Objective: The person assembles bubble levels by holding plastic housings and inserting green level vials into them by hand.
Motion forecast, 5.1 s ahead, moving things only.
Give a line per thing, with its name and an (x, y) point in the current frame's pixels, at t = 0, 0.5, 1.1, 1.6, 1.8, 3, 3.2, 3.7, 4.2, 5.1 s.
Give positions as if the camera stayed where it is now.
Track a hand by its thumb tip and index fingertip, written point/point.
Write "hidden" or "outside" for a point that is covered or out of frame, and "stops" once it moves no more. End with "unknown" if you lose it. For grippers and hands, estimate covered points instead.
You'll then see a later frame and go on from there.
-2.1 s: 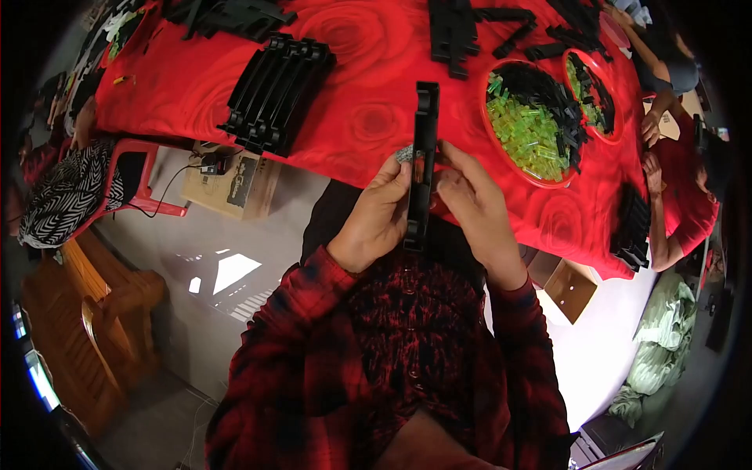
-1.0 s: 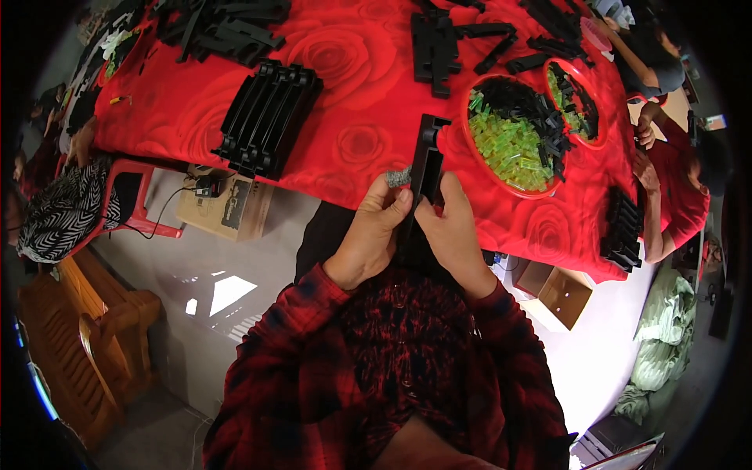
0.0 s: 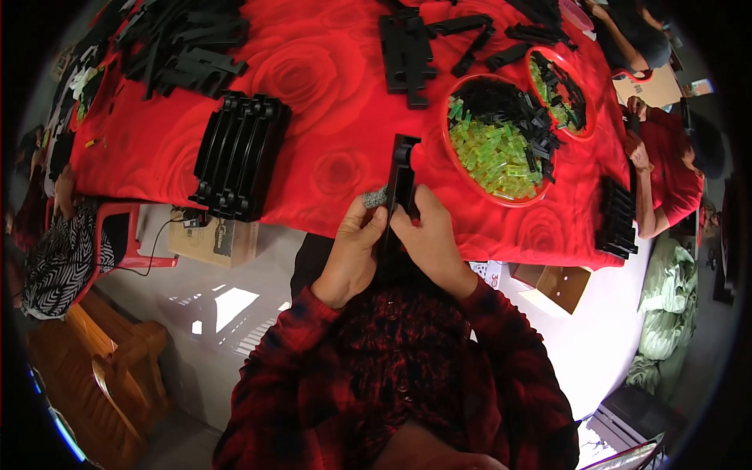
black plastic level housing: (397, 204) (393, 176) (399, 177) (402, 178) (402, 177) (401, 183) (400, 188) (410, 188) (410, 182) (412, 180)
small black plastic clip: hidden hidden hidden (468, 115) (430, 154) (394, 167) (394, 168) hidden hidden hidden
left hand: (382, 209)/(389, 195) (376, 172)/(395, 166) (381, 174)/(400, 168) (383, 174)/(405, 168) (383, 173)/(405, 168) (384, 173)/(402, 172) (386, 176)/(403, 176) (408, 188)/(409, 187) (408, 188)/(403, 190) (407, 191)/(412, 190)
right hand: (393, 206)/(409, 206) (466, 126)/(465, 112) (470, 109)/(459, 96) (475, 104)/(472, 96) (439, 142)/(435, 132) (398, 168)/(403, 168) (399, 167)/(403, 167) (406, 169)/(413, 171) (416, 176)/(413, 172) (446, 156)/(453, 130)

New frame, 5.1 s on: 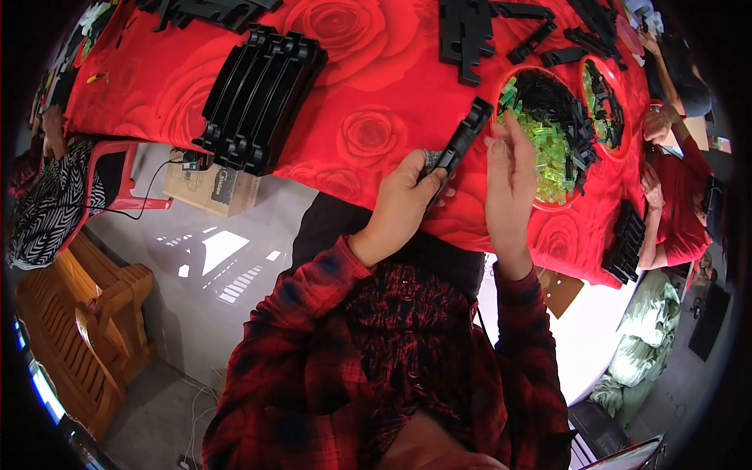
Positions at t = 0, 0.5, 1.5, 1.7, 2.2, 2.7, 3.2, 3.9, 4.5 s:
black plastic level housing: (450, 159) (458, 167) (463, 179) (464, 180) (463, 177) (463, 175) (462, 179) (437, 179) (434, 131)
left hand: (443, 169)/(447, 169) (448, 178)/(442, 181) (459, 189)/(466, 179) (459, 202)/(472, 183) (460, 191)/(466, 189) (460, 183)/(456, 194) (463, 178)/(460, 185) (433, 173)/(454, 142) (441, 149)/(437, 150)
right hand: (495, 143)/(506, 118) (491, 130)/(491, 107) (493, 127)/(497, 104) (490, 124)/(493, 103) (486, 123)/(491, 97) (495, 136)/(504, 96) (501, 147)/(509, 121) (461, 212)/(457, 213) (439, 196)/(436, 188)

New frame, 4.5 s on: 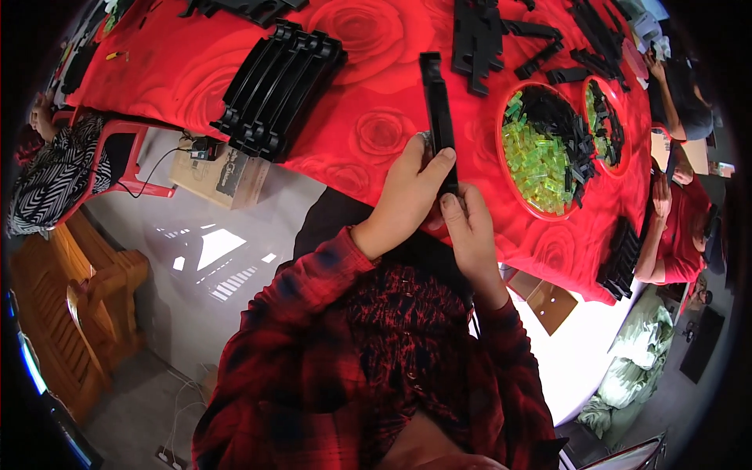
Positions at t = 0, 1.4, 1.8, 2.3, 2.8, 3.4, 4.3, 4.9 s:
black plastic level housing: (442, 135) (452, 141) (455, 149) (446, 196) (446, 208) (456, 207) (440, 190) (431, 168)
left hand: (448, 151)/(444, 154) (450, 148)/(453, 154) (454, 156)/(454, 162) (440, 198)/(438, 201) (443, 211)/(434, 221) (448, 216)/(455, 217) (427, 150)/(441, 102) (425, 177)/(433, 163)
right hand: (443, 197)/(440, 190) (430, 210)/(439, 189) (426, 215)/(433, 194) (535, 125)/(492, 104) (521, 139)/(477, 119) (547, 125)/(504, 112) (491, 204)/(485, 183) (464, 218)/(475, 189)

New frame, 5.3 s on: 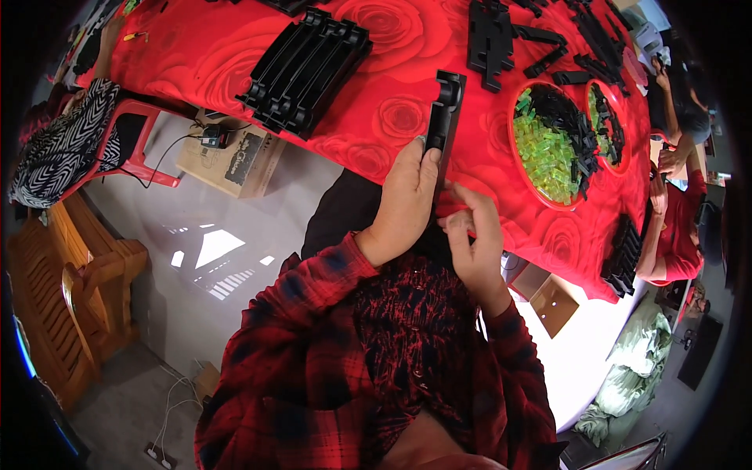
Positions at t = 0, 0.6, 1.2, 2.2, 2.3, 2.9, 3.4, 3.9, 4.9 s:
black plastic level housing: (439, 143) (464, 182) (467, 196) (458, 153) (457, 153) (464, 154) (456, 155) stops
left hand: (437, 155)/(439, 157) (459, 191)/(455, 200) (460, 197)/(459, 207) (451, 159)/(455, 168) (451, 158)/(455, 166) (458, 159)/(456, 164) (454, 159)/(448, 161) (450, 161)/(442, 157) (453, 162)/(442, 163)
right hand: (449, 218)/(458, 187) (502, 137)/(496, 116) (512, 158)/(500, 136) (532, 127)/(539, 130) (531, 126)/(539, 130) (528, 128)/(535, 131) (518, 137)/(520, 122) (471, 157)/(468, 144) (470, 161)/(466, 151)

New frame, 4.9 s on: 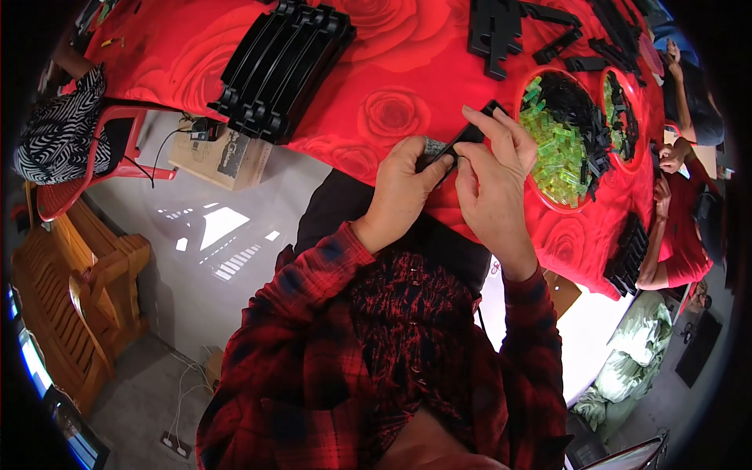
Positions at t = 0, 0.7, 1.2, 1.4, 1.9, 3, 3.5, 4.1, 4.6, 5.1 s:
left hand: (448, 161)/(437, 161) (432, 177)/(442, 158) (433, 182)/(446, 157) (445, 170)/(445, 156) (450, 162)/(449, 156) (454, 168)/(445, 170) (453, 166)/(444, 167) (453, 166)/(440, 168) (452, 172)/(450, 163) (459, 159)/(458, 148)
right hand: (466, 164)/(462, 153) (469, 154)/(470, 145) (467, 153)/(466, 144) (463, 152)/(464, 144) (460, 149)/(465, 147) (472, 155)/(474, 152) (473, 164)/(469, 151) (470, 172)/(464, 157) (465, 168)/(470, 158) (479, 148)/(480, 142)

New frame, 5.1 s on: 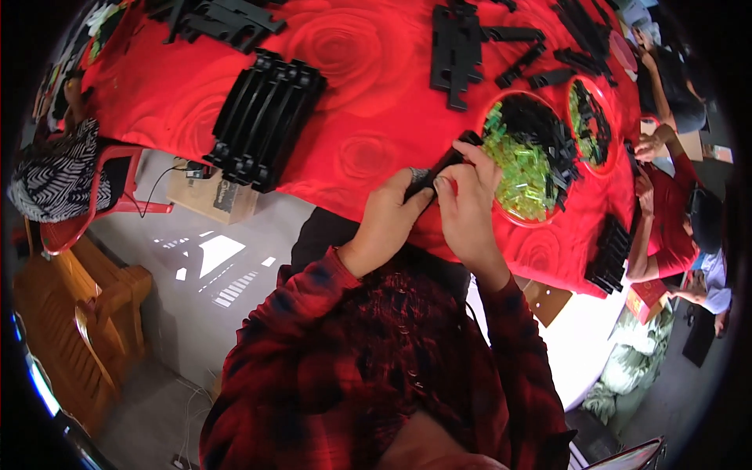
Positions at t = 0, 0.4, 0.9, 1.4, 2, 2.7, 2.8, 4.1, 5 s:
black plastic level housing: (429, 179) (439, 184) (442, 193) (439, 187) (440, 190) (438, 193) (439, 193) (435, 183) (439, 179)
left hand: (429, 193)/(429, 182) (438, 191)/(429, 187) (432, 210)/(439, 188) (422, 184)/(441, 180) (417, 178)/(440, 182) (424, 183)/(442, 181) (432, 194)/(444, 185) (433, 199)/(436, 188) (431, 202)/(434, 185)
right hand: (446, 182)/(447, 177) (453, 182)/(454, 175) (461, 187)/(462, 180) (468, 177)/(471, 170) (458, 183)/(457, 178) (456, 185)/(460, 175) (457, 185)/(461, 175) (441, 185)/(472, 150) (438, 178)/(462, 150)

